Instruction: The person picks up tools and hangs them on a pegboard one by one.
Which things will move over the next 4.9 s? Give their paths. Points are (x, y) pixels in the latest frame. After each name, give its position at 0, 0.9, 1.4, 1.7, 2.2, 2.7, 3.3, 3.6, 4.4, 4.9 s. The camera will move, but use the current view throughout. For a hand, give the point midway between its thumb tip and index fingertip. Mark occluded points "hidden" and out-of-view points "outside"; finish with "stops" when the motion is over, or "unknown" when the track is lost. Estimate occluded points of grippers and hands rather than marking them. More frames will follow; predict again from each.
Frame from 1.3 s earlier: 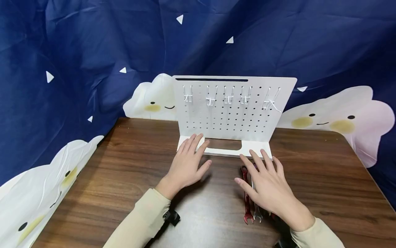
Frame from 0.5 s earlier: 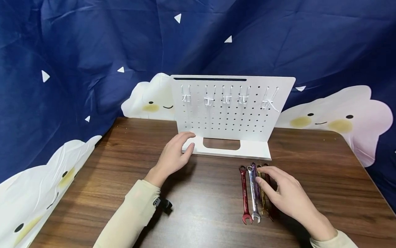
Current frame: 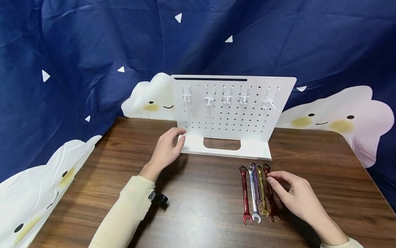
dark red combination wrench: (271, 194) (271, 194) (271, 194) (271, 193) (271, 193) (275, 192) (275, 185) (269, 179) (252, 164) (244, 158)
left hand: (189, 134) (180, 123) (182, 119) (184, 117) stops
right hand: (272, 177) (277, 182) (272, 183) (272, 184) (271, 186) (274, 182) (275, 174) (269, 168) (254, 155) (247, 150)

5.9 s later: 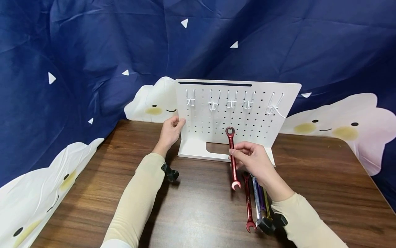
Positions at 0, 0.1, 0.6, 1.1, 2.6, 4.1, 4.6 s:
dark red combination wrench: (233, 158) (230, 158) (219, 154) (212, 148) (193, 132) (191, 120) (191, 118)
right hand: (235, 151) (232, 150) (220, 147) (213, 141) (194, 124) (195, 117) (197, 123)

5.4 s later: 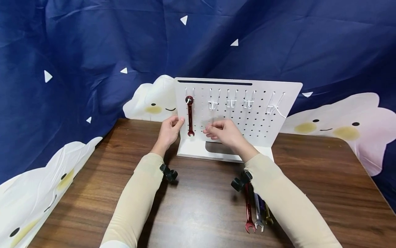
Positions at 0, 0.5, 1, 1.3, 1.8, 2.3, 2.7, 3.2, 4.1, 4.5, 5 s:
right hand: (210, 128) (221, 131) (229, 137) (232, 142) (240, 147) (249, 155) (255, 160) (259, 168) (268, 183) (269, 191) (269, 192)

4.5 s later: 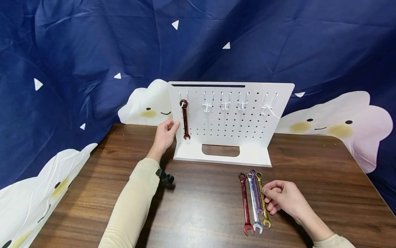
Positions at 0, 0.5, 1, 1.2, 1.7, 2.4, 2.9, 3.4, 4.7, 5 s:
gold combination wrench: (263, 200) (263, 200) (268, 199) (268, 200) (269, 198) (268, 192) (264, 186) (260, 181) (247, 166) (244, 162)
right hand: (266, 191) (266, 192) (268, 194) (267, 194) (270, 191) (268, 183) (264, 176) (260, 171) (249, 159) (246, 155)

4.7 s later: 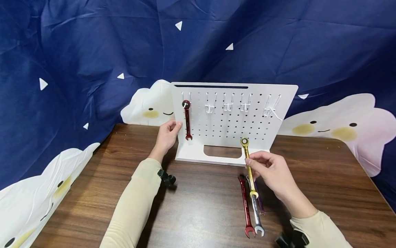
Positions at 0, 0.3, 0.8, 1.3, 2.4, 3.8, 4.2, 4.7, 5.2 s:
gold combination wrench: (249, 168) (246, 164) (240, 158) (232, 154) (221, 141) (212, 140) (211, 134) (209, 129) (208, 126)
right hand: (251, 161) (248, 157) (241, 151) (234, 147) (223, 135) (214, 133) (214, 129) (212, 124) (212, 123)

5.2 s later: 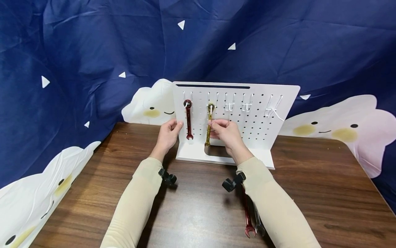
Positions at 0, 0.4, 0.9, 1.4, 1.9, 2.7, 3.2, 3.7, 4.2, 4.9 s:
right hand: (213, 123) (216, 125) (225, 134) (236, 142) (245, 149) (253, 161) (256, 167) (258, 176) (262, 185) (261, 191)

